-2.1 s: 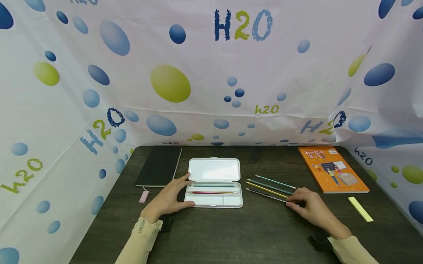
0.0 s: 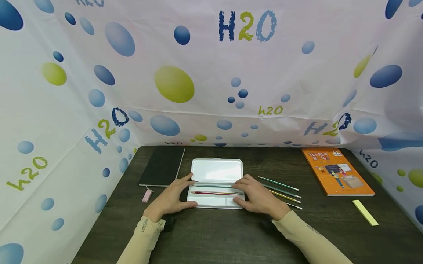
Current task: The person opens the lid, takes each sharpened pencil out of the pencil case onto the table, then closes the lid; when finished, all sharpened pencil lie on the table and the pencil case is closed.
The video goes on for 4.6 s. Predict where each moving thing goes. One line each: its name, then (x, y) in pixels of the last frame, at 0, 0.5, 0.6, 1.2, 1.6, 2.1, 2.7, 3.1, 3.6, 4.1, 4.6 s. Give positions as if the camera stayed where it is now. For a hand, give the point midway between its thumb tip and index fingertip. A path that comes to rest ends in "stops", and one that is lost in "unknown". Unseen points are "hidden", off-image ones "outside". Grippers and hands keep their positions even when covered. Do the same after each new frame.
teal pencil: (215, 186) (216, 190) (216, 190) (218, 190) (218, 190) (219, 191) (228, 189) (243, 190) (270, 194) (277, 202) (275, 204)
right hand: (232, 194) (231, 195) (231, 196) (233, 196) (234, 196) (235, 197) (246, 193) (263, 194) (291, 202) (299, 210) (297, 215)

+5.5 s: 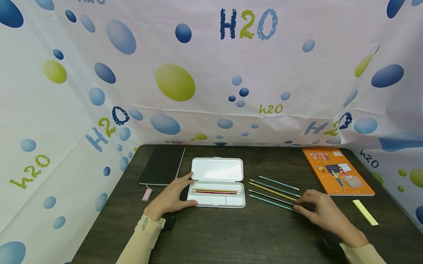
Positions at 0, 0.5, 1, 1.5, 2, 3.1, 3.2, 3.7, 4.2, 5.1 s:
yellow pencil: (216, 190) (216, 190) (216, 190) (216, 190) (218, 189) (220, 191) (221, 190) (228, 189) (254, 192) (278, 208)
right hand: (294, 208) (268, 196) (243, 191) (233, 192) (234, 195) (236, 196) (236, 196) (245, 193) (277, 198) (301, 218)

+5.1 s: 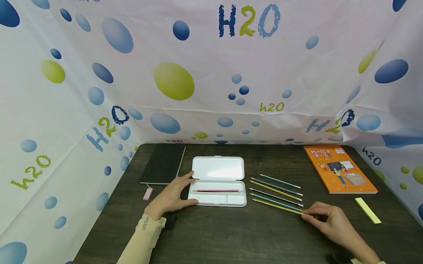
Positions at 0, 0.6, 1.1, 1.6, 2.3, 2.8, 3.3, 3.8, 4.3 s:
right hand: (302, 217) (300, 221) (299, 220) (281, 202) (239, 192) (235, 194) (236, 195) (237, 195) (243, 192)

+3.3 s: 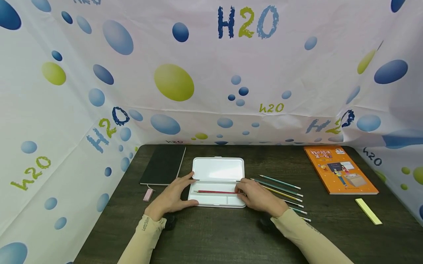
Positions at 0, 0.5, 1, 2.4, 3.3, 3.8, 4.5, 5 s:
red pencil: (219, 192) (220, 191) (224, 189) (277, 214) (276, 220) (268, 217) stops
right hand: (236, 196) (237, 195) (243, 193) (304, 224) (303, 231) (300, 227) (257, 197) (238, 192)

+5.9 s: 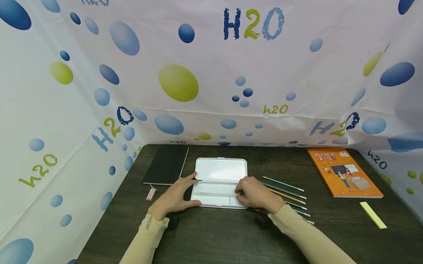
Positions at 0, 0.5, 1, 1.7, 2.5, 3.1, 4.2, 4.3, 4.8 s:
silver pencil: (220, 194) (221, 193) (226, 192) (244, 193) (292, 216) (288, 226) (286, 225) (282, 223) (282, 223)
right hand: (236, 198) (237, 197) (239, 195) (261, 197) (310, 225) (309, 239) (308, 238) (307, 235) (282, 208)

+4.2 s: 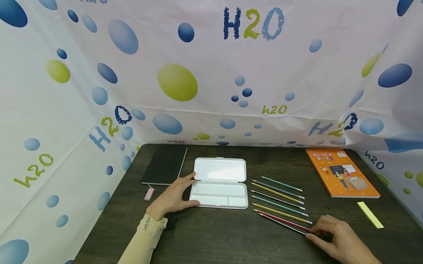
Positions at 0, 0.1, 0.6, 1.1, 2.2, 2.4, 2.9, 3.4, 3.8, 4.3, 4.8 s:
white plastic pencil case: (219, 183) (219, 183) (219, 183) (219, 183) (219, 182) (220, 182) (219, 182) (219, 186) (219, 191) (219, 192) hidden
left hand: (198, 193) (198, 193) (198, 193) (198, 193) (199, 193) (198, 192) (194, 183) (196, 183) (198, 189) (198, 185) unknown
right hand: (306, 238) (306, 235) (281, 208) (254, 178) (242, 160) (242, 160) (242, 162) (245, 172) (243, 181) (241, 190) unknown

